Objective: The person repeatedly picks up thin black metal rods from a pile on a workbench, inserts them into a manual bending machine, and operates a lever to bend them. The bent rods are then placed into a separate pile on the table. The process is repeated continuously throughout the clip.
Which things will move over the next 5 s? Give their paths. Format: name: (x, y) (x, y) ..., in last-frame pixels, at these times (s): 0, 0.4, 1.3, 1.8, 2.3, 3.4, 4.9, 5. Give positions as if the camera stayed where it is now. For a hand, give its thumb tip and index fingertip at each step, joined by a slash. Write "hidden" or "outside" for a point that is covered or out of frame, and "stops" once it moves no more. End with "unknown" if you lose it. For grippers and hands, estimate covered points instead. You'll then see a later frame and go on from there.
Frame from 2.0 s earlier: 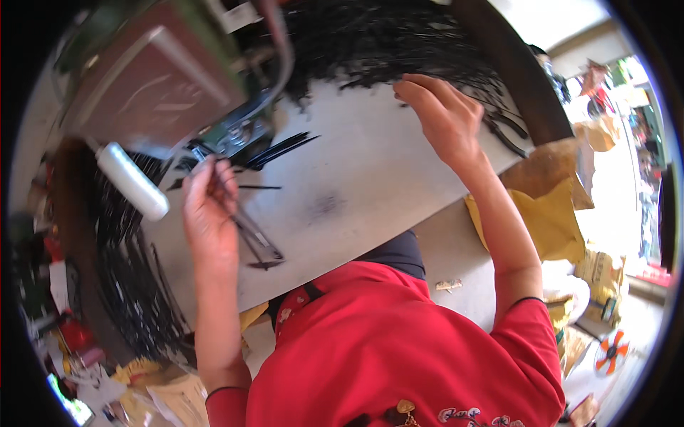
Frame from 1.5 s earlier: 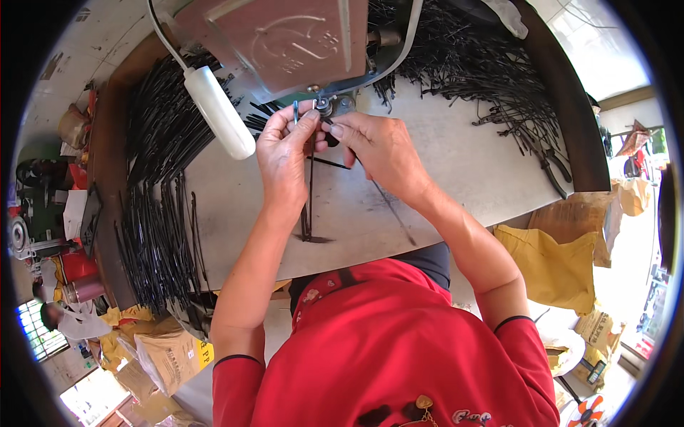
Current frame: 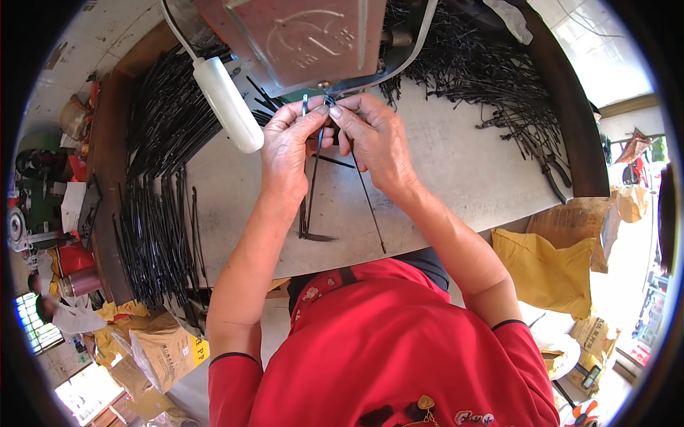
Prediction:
folding black umbrella rib assembly: (312, 179) (310, 178) (340, 182) (348, 174) (311, 185) (197, 214) stops
long thin black rod: (363, 186) (380, 182) (386, 184) (389, 176) (356, 191) hidden hidden hidden
short black metal strut: (332, 160) (332, 160) (332, 160) (332, 160) hidden (323, 152) (315, 119) (321, 120)
short thin hooked wire: hidden hidden hidden hidden hidden (405, 131) (352, 114) (350, 114)
left hand: (323, 106)/(322, 103) (320, 105)/(319, 103) (333, 115)/(316, 123) (331, 109)/(316, 115) (310, 118)/(295, 122) (314, 161)/(315, 151) (317, 118)/(320, 102) (320, 120)/(323, 104)
right hand: (339, 111)/(336, 119) (337, 105)/(335, 112) (351, 121)/(341, 126) (346, 112)/(337, 119) (339, 125)/(332, 134) (441, 148)/(436, 144) (352, 128)/(351, 114) (353, 127)/(350, 112)

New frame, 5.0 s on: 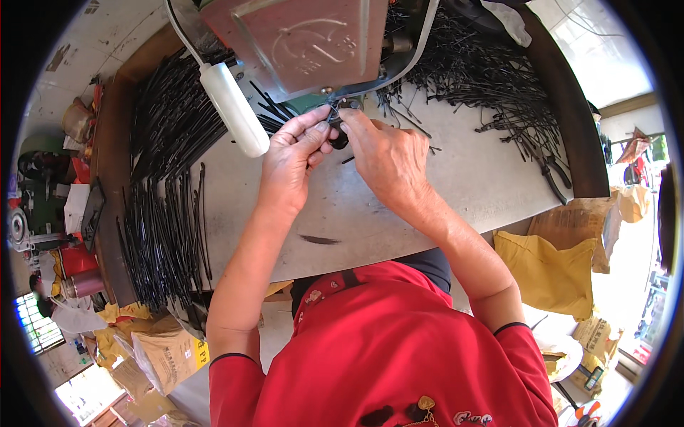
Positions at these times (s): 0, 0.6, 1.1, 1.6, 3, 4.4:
short black metal strut: (324, 125) (320, 124) (318, 123) (318, 124) (346, 152) (352, 146)
short thin hooked wire: (353, 118) (354, 120) (354, 120) (351, 122) (402, 143) (342, 117)
left hand: (323, 124)/(326, 109) (321, 123)/(323, 106) (321, 122)/(323, 107) (319, 122)/(321, 109) (321, 157)/(322, 144) (322, 120)/(320, 108)
right hand: (355, 132)/(352, 117) (353, 133)/(352, 119) (355, 132)/(354, 119) (354, 137)/(352, 125) (383, 148)/(375, 142) (345, 121)/(337, 120)

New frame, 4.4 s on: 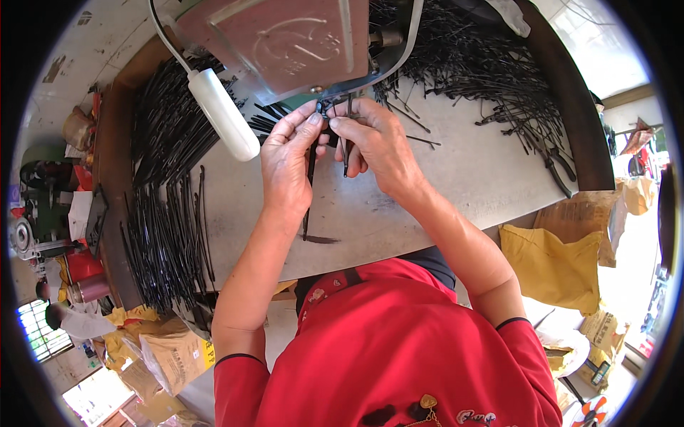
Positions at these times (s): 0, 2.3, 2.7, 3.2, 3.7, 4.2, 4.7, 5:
short black metal strut: (347, 144) (358, 138) (336, 137) (336, 143) (335, 139) (363, 99) stops
folding black umbrella rib assembly: (311, 173) (292, 177) (326, 188) (327, 178) (322, 163) (294, 112) stops
left hand: (317, 118)/(315, 107) (315, 116)/(313, 108) (325, 149)/(322, 138) (327, 155)/(326, 136) (327, 166)/(326, 144) (282, 116)/(277, 114) (285, 117)/(283, 114) (284, 117)/(282, 117)
right hand: (339, 119)/(332, 118) (338, 113)/(339, 119) (332, 122)/(334, 129) (336, 125)/(333, 128) (335, 131)/(339, 131) (376, 94)/(366, 98) stops

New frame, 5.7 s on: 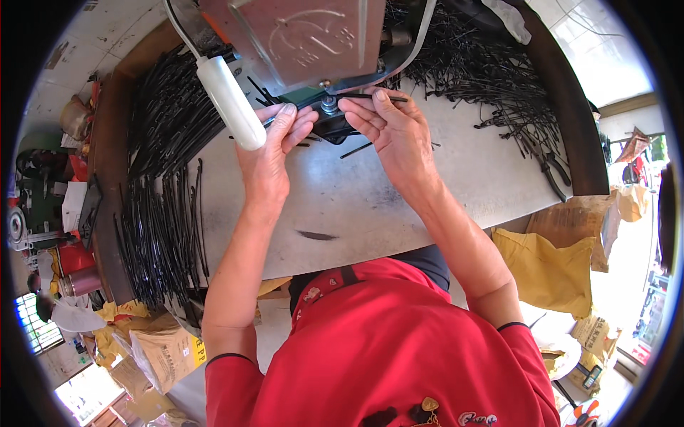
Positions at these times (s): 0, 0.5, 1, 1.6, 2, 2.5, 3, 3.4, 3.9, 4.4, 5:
folding black umbrella rib assembly: (299, 107) (301, 106) (303, 103) (334, 107) (288, 167) (317, 176) (315, 174) (311, 173) (327, 176) (342, 182) (347, 172)
long thin black rod: hidden hidden hidden hidden (490, 125) (380, 186) (371, 185) (372, 182) (377, 185) (388, 187) (378, 180)
left hand: (290, 109)/(284, 108) (289, 111)/(284, 111) (291, 104)/(284, 105) (258, 104)/(267, 98) (261, 112)/(269, 109) (323, 112)/(319, 106) (326, 107)/(324, 104) (325, 105)/(323, 102) (326, 124)/(320, 127) (334, 118)/(320, 122) (328, 110)/(318, 114)
right hand: (384, 91)/(374, 92) (385, 94)/(373, 96) (381, 88)/(370, 98) (409, 113)/(400, 115) (494, 134)/(488, 124) (350, 121)/(354, 126) (342, 109)/(339, 118) (341, 107)/(336, 114) (351, 131)/(348, 137) (355, 129)/(344, 133) (347, 116)/(336, 121)

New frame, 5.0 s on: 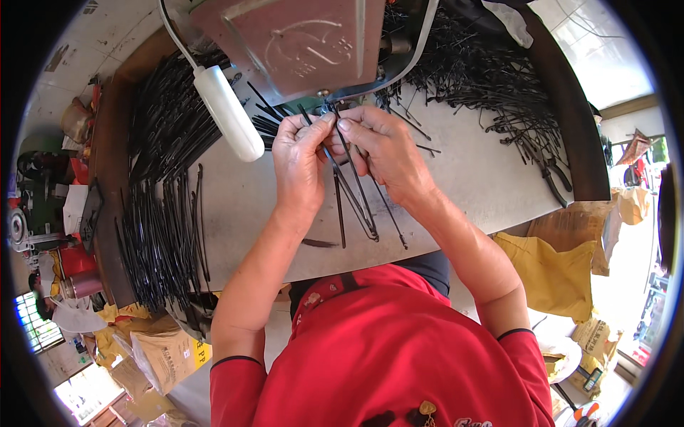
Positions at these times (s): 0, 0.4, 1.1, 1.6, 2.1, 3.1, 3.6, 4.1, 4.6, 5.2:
folding black umbrella rib assembly: (346, 181) (343, 184) (296, 223) (205, 223) (205, 235) stops
long thin black rod: (378, 189) (390, 187) (363, 215) hidden hidden hidden hidden hidden hidden hidden
short black metal strut: (357, 156) (357, 156) (357, 156) (357, 156) (366, 150) (316, 123) (316, 125) (317, 123) (320, 124) (314, 114)
short thin hooked wire: (419, 146) (419, 146) (419, 146) (414, 147) (416, 153) (351, 125) (351, 126) (351, 125) (351, 126) (341, 121)
left hand: (328, 119)/(318, 122) (331, 117)/(318, 124) (293, 155)/(280, 154) (213, 191)/(203, 171) (360, 159)/(361, 152) (319, 125)/(317, 111) (318, 123)/(320, 110) (321, 123)/(321, 109) (322, 123)/(323, 108) (310, 123)/(318, 109)
right hand: (347, 125)/(336, 129) (348, 126)/(340, 134) (325, 160)/(316, 166) (426, 150)/(428, 150) (432, 155)/(433, 147) (355, 138)/(357, 131) (358, 141)/(353, 125) (355, 139)/(353, 126) (352, 139)/(352, 124) (349, 130)/(350, 126)

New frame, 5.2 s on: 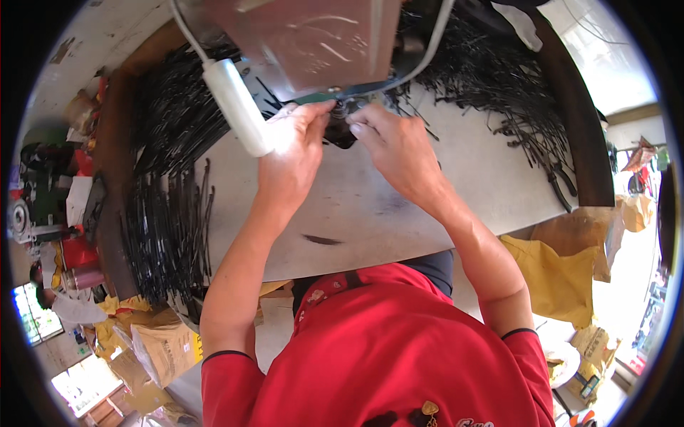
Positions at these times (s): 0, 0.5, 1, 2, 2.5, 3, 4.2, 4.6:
short black metal strut: (326, 110) (355, 153) (356, 149) (360, 142) (360, 145) (359, 141) (347, 150) (349, 154)
short thin hooked wire: (354, 117) (363, 145) (359, 135) (351, 113) (351, 115) (350, 115) hidden hidden
folding black umbrella rib assembly: hidden hidden (236, 116) (326, 172) (322, 173) (326, 173) (336, 191) (335, 189)
left hand: (322, 118)/(330, 105) (344, 134)/(343, 131) (246, 118)/(244, 114) (332, 119)/(331, 105) (333, 118)/(332, 106) (332, 120)/(332, 106) (342, 179)/(334, 156) (347, 188)/(345, 163)
right hand: (362, 127)/(362, 123) (368, 149)/(361, 138) (386, 212)/(364, 174) (355, 120)/(348, 121) (355, 122)/(347, 120) (354, 124)/(347, 123) (345, 142)/(346, 135) (355, 151)/(354, 145)

